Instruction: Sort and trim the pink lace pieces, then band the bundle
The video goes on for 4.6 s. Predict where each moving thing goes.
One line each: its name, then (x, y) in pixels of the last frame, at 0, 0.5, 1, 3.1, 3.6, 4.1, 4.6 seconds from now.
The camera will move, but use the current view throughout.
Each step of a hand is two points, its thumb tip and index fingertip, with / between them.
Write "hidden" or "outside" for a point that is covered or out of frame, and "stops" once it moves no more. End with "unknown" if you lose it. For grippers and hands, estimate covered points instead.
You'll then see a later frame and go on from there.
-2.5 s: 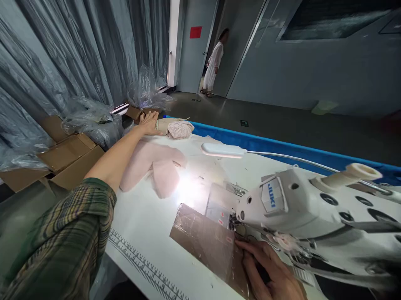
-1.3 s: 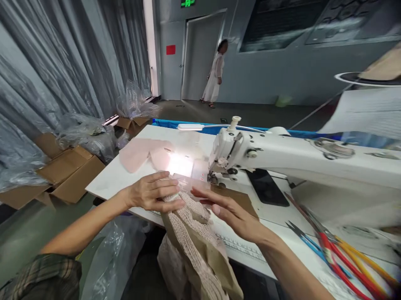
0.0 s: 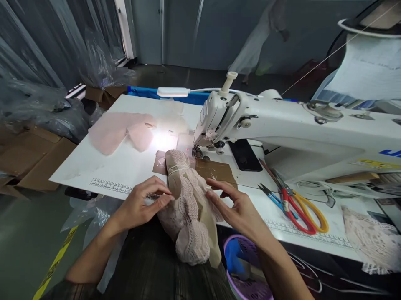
bundle of pink lace pieces with tan paper: (188, 208) (198, 211) (198, 205) (223, 236) (202, 209) (186, 188) (181, 187)
white rubber band: (178, 168) (192, 169) (197, 169) hidden hidden (159, 168) (156, 164)
left hand: (167, 196)/(173, 195) (186, 174)/(189, 170) (187, 168)/(191, 168) unknown
right hand: (206, 191)/(204, 178) (208, 202)/(210, 173) (202, 212)/(209, 177) (195, 229)/(188, 191) unknown

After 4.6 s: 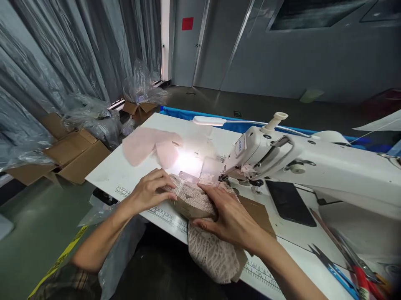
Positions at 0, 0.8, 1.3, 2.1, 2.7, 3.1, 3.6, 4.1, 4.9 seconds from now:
bundle of pink lace pieces with tan paper: (204, 221) (192, 215) (201, 215) (208, 224) (208, 221) (205, 219) (209, 216) (205, 218) (212, 214)
white rubber band: (179, 188) (181, 190) (189, 201) (158, 179) (144, 169) stops
left hand: (178, 196)/(175, 188) (169, 197)/(167, 194) (156, 177)/(145, 170) (153, 172)/(150, 170) (187, 213)/(194, 202) (187, 222)/(181, 224) (219, 256)/(218, 251) (207, 259)/(196, 248) (215, 246)/(226, 237)
right hand: (194, 219)/(196, 184) (187, 213)/(188, 193) (212, 233)/(206, 220) (201, 213)/(206, 181) (232, 214)/(221, 199) (236, 234)/(221, 222) (241, 257)/(240, 255) (228, 278)/(222, 282) (226, 252)/(219, 248)

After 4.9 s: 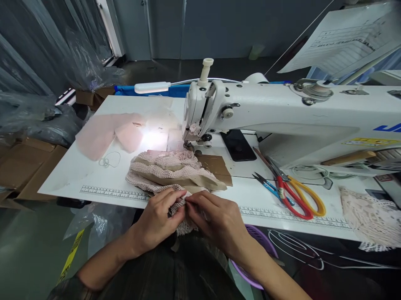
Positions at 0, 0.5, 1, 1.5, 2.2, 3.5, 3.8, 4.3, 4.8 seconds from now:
bundle of pink lace pieces with tan paper: (175, 178) (173, 176) (176, 183) (171, 185) (177, 184) (175, 183) stops
scissors with red and yellow handles: (291, 190) (291, 190) (291, 190) (296, 193) hidden (252, 213) (256, 181) (260, 183) (260, 183)
left hand: (182, 202)/(189, 191) (183, 201)/(189, 189) (179, 197)/(180, 200) (174, 201)/(184, 204) (178, 200)/(181, 196) (181, 210)/(181, 194) (177, 205)/(181, 184) (179, 205)/(171, 185) (171, 201)/(161, 207)
right hand: (189, 203)/(185, 202) (192, 195)/(192, 202) (203, 193)/(199, 190) (308, 189)/(300, 182) unknown

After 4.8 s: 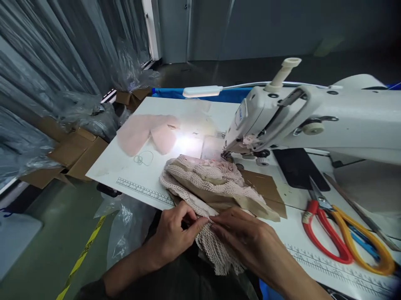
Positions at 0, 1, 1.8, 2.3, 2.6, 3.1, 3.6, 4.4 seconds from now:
bundle of pink lace pieces with tan paper: (213, 196) (212, 191) (213, 192) (218, 194) (203, 193) (211, 208) (217, 204) (206, 194)
scissors with red and yellow handles: (335, 227) (335, 227) (335, 227) (335, 227) (335, 227) (336, 228) (330, 221) (228, 231)
left hand: (205, 218)/(193, 221) (186, 202)/(180, 200) (189, 200)/(198, 191) (193, 204)/(197, 194) unknown
right hand: (215, 224)/(206, 219) (201, 201)/(188, 193) (201, 204)/(192, 201) (197, 205)/(197, 207) (193, 207)/(196, 203) (341, 230)/(354, 217) (322, 235)/(347, 210) (220, 220)/(224, 210)

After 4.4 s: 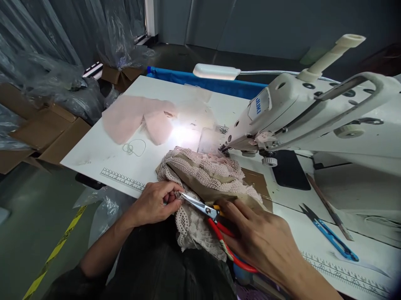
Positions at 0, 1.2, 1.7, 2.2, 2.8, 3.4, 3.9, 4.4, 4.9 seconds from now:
bundle of pink lace pieces with tan paper: (204, 190) (207, 189) (209, 198) (212, 202) (220, 194) (210, 187) (211, 195) (211, 204) (207, 202)
scissors with red and yellow handles: (221, 227) hidden hidden (340, 236) (373, 249) stops
single pink lace piece: hidden hidden hidden hidden (220, 231) (244, 224) (242, 273) outside (315, 210)
left hand: (179, 199)/(182, 194) (181, 200)/(182, 195) (187, 212)/(189, 186) (189, 217)/(186, 218) (201, 202)/(203, 199) (203, 210)/(196, 204) unknown

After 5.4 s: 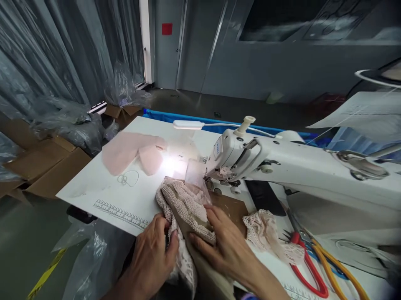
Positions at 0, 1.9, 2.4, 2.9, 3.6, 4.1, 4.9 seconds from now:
bundle of pink lace pieces with tan paper: (191, 225) hidden hidden (94, 259) (123, 273) (112, 244) (157, 186)
white rubber band: (128, 178) (128, 178) (128, 178) (158, 182) (192, 209) (165, 214) (177, 186)

